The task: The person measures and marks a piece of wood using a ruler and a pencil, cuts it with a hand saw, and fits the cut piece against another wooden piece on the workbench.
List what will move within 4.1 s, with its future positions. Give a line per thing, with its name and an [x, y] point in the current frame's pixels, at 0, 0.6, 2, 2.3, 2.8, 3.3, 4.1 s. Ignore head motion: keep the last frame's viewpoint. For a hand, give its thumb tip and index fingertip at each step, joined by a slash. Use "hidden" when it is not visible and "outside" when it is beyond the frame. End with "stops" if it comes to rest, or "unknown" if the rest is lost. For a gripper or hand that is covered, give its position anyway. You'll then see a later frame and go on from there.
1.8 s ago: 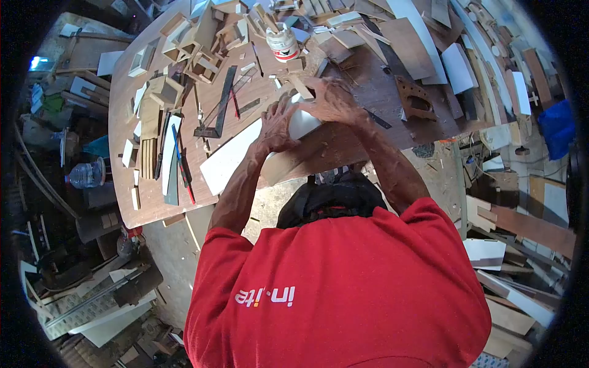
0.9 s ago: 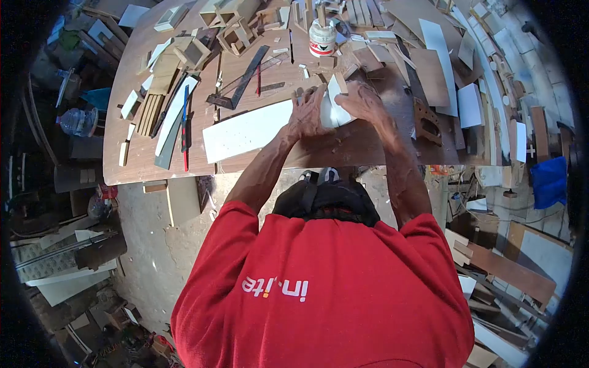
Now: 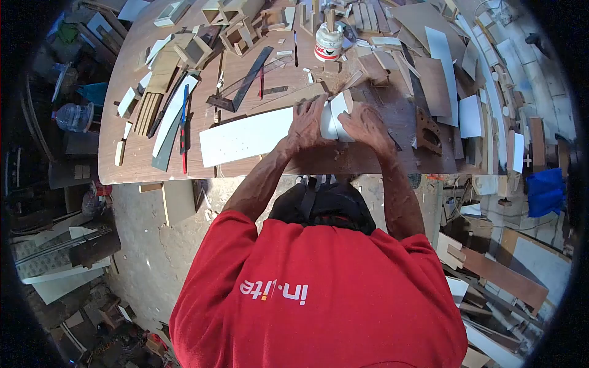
long white board: [256, 133] [256, 133] [256, 133] [256, 133] [256, 133] [260, 127] [280, 101]
small white square panel: [324, 121] [323, 120] [314, 120] [313, 121] [314, 121] [403, 110] [403, 112]
wooden sanding block with sandpaper: [346, 105] [346, 104] [330, 102] [326, 101] [329, 101] [353, 108] [353, 108]
left hand: [335, 144]/[324, 94] [331, 143]/[320, 93] [326, 140]/[310, 95] [320, 142]/[311, 95] [320, 143]/[312, 97] [324, 136]/[315, 82] [316, 98]/[322, 77]
right hand: [344, 115]/[353, 117] [343, 111]/[352, 113] [330, 108]/[327, 102] [329, 105]/[329, 98] [336, 105]/[340, 100] [408, 114]/[411, 119] [339, 112]/[338, 91]

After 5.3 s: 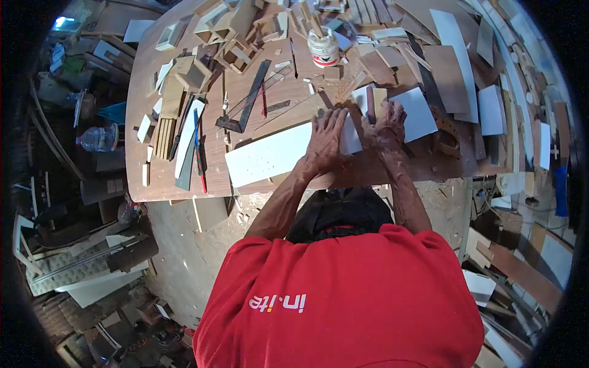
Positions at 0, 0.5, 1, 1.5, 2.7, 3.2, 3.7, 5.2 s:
metal try square: [248, 105] [252, 91] [250, 98] [250, 97] [269, 93] [342, 132] [343, 126] [343, 125]
clear plastic ruler: [267, 85] [267, 85] [269, 71] [284, 84] [279, 90] stops
left hand: [349, 160]/[340, 110] [245, 112]/[236, 104] [237, 102]/[237, 98] [257, 108]/[253, 104] [281, 124]/[277, 126] [339, 135]/[331, 114] [345, 141]/[340, 119] [347, 163]/[345, 124]
right hand: [366, 116]/[384, 106] [347, 147]/[353, 131] [344, 142]/[351, 127] [292, 119]/[291, 117] [281, 144]/[283, 146] [355, 166]/[354, 168] [356, 152]/[354, 160] [359, 152]/[357, 158]

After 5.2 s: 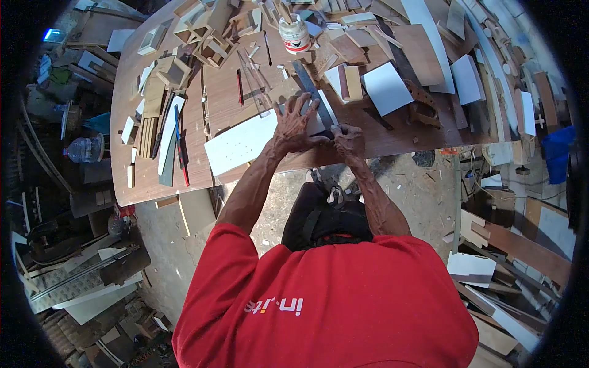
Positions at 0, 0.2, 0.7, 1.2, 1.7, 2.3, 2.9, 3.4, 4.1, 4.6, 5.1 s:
metal try square: [318, 105] [317, 104] [302, 77] [297, 79] [321, 120] [314, 96] [314, 98] stops
red pencil: [240, 86] [240, 86] [240, 86] [233, 79] [281, 68] [345, 99] [341, 97] [360, 131] [339, 99] [340, 95] [367, 140]
left hand: [324, 139]/[318, 100] [326, 144]/[317, 102] [322, 136]/[315, 107] [316, 117]/[312, 97] [318, 132]/[316, 104] [325, 145]/[317, 101] stops
right hand: [335, 126]/[334, 134] [334, 127]/[334, 134] [279, 97]/[285, 95] [235, 96]/[238, 94] [274, 72]/[276, 78] [337, 98]/[333, 96] [330, 101]/[327, 99] [350, 125]/[346, 120] [328, 100]/[327, 96] [324, 101]/[325, 94] [361, 135]/[364, 147]

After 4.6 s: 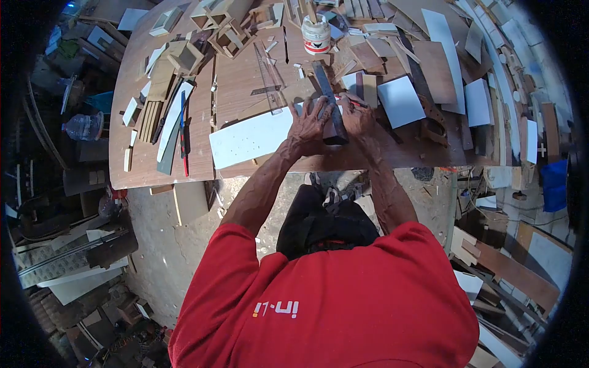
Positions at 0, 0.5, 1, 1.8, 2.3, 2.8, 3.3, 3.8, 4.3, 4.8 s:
metal try square: [330, 105] [332, 105] [330, 98] [326, 82] [287, 109] [246, 88] [240, 77] [234, 82] stops
red pencil: [355, 102] [378, 151] [277, 92] [234, 108] stops
left hand: [335, 150]/[333, 105] [336, 150]/[331, 106] [333, 145]/[333, 123] [335, 151]/[335, 133] [280, 143]/[281, 128] [232, 115]/[237, 102] [213, 103]/[222, 92] [272, 102]/[262, 85] [293, 151]/[283, 108] [288, 149]/[290, 112]
right hand: [338, 106]/[340, 99] [372, 145]/[373, 157] [283, 100]/[287, 99] [270, 83]/[274, 79] [359, 139]/[359, 139] [345, 132]/[353, 125] [345, 129]/[349, 124] [346, 127]/[349, 124] [345, 138]/[355, 131] [337, 157]/[352, 148]

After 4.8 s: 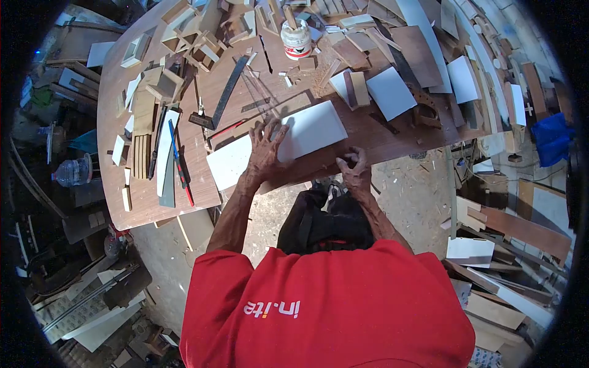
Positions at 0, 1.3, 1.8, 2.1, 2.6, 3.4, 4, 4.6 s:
hand saw with wooden handle: [415, 88] [416, 88] [429, 87] [455, 128] [396, 194] [374, 201] [375, 212] [376, 215]
left hand: [291, 161]/[286, 125] [277, 118]/[249, 100] [339, 112]/[326, 90] [356, 109]/[339, 82] [321, 124]/[316, 104] [328, 121]/[322, 108] stops
right hand: [340, 159]/[352, 148] [429, 128]/[427, 112] [433, 109]/[438, 111] [449, 165]/[446, 165] [396, 228]/[396, 232] [376, 237]/[384, 219] [377, 247]/[386, 231] [379, 246]/[388, 228]

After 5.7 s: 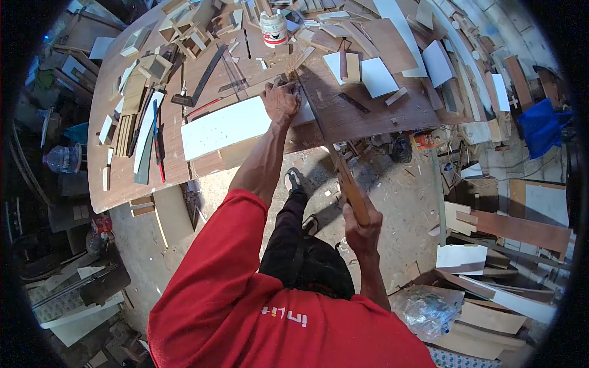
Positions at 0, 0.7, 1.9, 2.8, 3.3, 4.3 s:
hand saw with wooden handle: [334, 155] [333, 148] [331, 151] [336, 174] [329, 147] [334, 157]
left hand: [297, 97]/[293, 86] [299, 98]/[294, 83] [297, 111]/[290, 87] stops
right hand: [350, 207]/[354, 187] [344, 197]/[350, 172] [341, 203]/[345, 179] [347, 224]/[353, 199] [345, 197]/[348, 171] [352, 208]/[354, 182]

